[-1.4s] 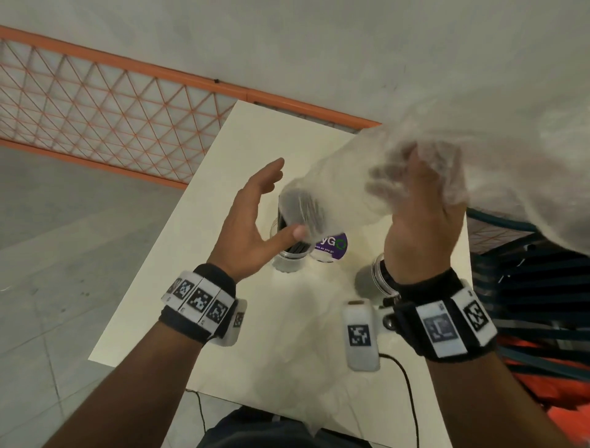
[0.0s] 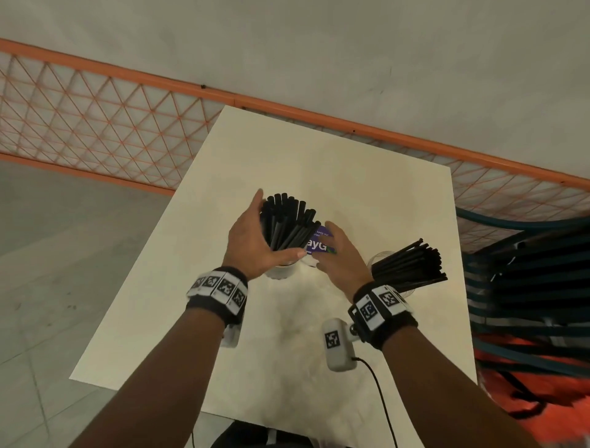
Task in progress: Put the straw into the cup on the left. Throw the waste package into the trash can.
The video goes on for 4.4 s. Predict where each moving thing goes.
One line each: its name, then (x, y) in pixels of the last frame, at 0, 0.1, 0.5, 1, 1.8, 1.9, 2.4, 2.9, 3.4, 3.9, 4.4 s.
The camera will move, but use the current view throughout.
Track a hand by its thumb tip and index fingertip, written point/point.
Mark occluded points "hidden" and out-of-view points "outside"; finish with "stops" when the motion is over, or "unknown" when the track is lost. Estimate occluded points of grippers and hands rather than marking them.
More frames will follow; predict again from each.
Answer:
bundle of black straws: (287, 224) (293, 223) (302, 227) (302, 224) (299, 227) (297, 228) (294, 231) (297, 230) (291, 238) stops
clear plastic bag: (295, 356) (295, 356) (295, 356) (295, 356) (295, 356) (295, 356) (295, 356) (295, 356) (295, 356) (295, 356) (331, 364)
left hand: (305, 252)/(261, 193) (312, 253)/(278, 191) (317, 250)/(305, 207) (321, 241)/(312, 204) (321, 250)/(299, 208) (320, 250)/(297, 209) (314, 245)/(300, 215) (321, 256)/(299, 205) (324, 256)/(296, 192) (312, 350)/(301, 331) (360, 406)/(346, 339)
right hand: (314, 255)/(322, 223) (309, 255)/(314, 223) (314, 252)/(310, 224) (310, 219)/(326, 199) (320, 207)/(317, 202) (309, 206)/(313, 194) (303, 216)/(306, 201) (308, 213)/(310, 201) (318, 212)/(321, 200) (375, 291)/(372, 296) (340, 345)/(361, 322)

